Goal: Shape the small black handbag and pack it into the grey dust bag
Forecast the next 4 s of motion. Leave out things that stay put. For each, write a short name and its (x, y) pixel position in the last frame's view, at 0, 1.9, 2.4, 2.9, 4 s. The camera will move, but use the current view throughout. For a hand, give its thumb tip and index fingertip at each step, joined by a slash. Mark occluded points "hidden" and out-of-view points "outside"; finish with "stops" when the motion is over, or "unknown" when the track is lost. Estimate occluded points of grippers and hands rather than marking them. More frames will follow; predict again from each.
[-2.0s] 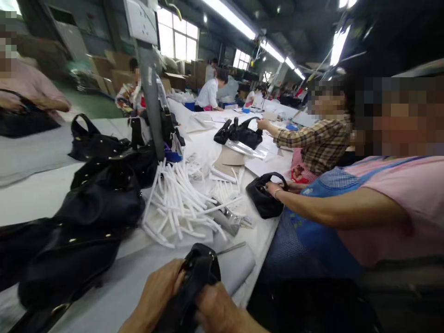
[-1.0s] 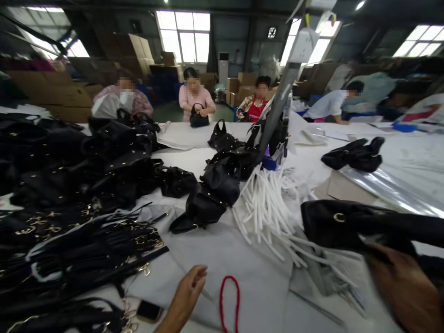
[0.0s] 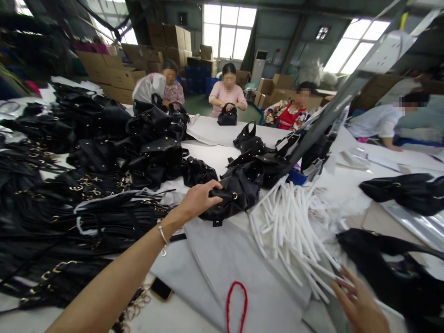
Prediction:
small black handbag: (223, 201) (285, 208) (282, 203) stops
small black handbag: (199, 172) (201, 176) (203, 177) (200, 196) (213, 261)
left hand: (218, 199)/(219, 189) (200, 173)/(200, 172) (200, 182)/(200, 178) (191, 198)/(191, 202) (194, 239)/(197, 241)
right hand: (334, 280)/(341, 267) (289, 206)/(295, 205) (288, 209)/(298, 202) (250, 237)/(259, 228) (235, 242)/(229, 236)

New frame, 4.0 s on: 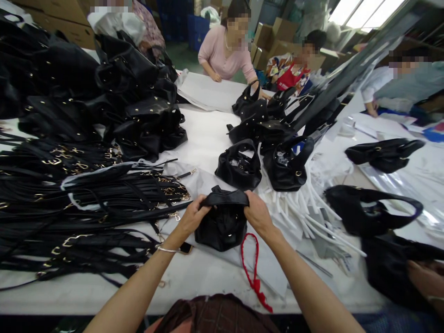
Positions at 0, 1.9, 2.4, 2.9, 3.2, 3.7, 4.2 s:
small black handbag: (239, 166) (239, 166) (239, 166) (243, 140) stops
small black handbag: (221, 220) (224, 236) (213, 189) (205, 156) (216, 152) (215, 158) (211, 156)
large grey paper sheet: (260, 245) (260, 245) (260, 245) (260, 245) (260, 245) (260, 245) (252, 225)
right hand: (249, 204)/(242, 199) (218, 230)/(214, 214) (236, 196)/(235, 187) (233, 165)/(233, 157) (246, 176)/(244, 178) (269, 240)/(248, 235) (253, 262)/(251, 273)

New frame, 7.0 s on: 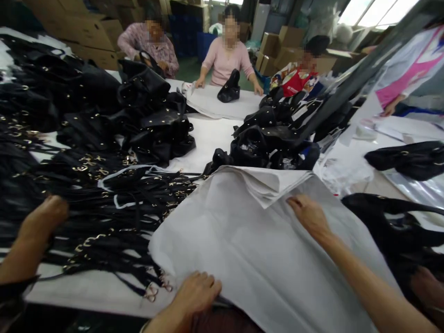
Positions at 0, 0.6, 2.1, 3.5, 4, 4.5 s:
large grey paper sheet: (271, 250) (290, 246) (254, 232) (247, 243) (248, 240) (249, 229)
left hand: (212, 291)/(214, 294) (239, 295)/(239, 294) (226, 309)/(225, 302) (197, 248)/(205, 241) unknown
right hand: (290, 201)/(290, 205) (253, 294)/(252, 305) (244, 286)/(256, 282) (307, 310)/(308, 291) (274, 274)/(271, 266) (261, 249)/(264, 238)

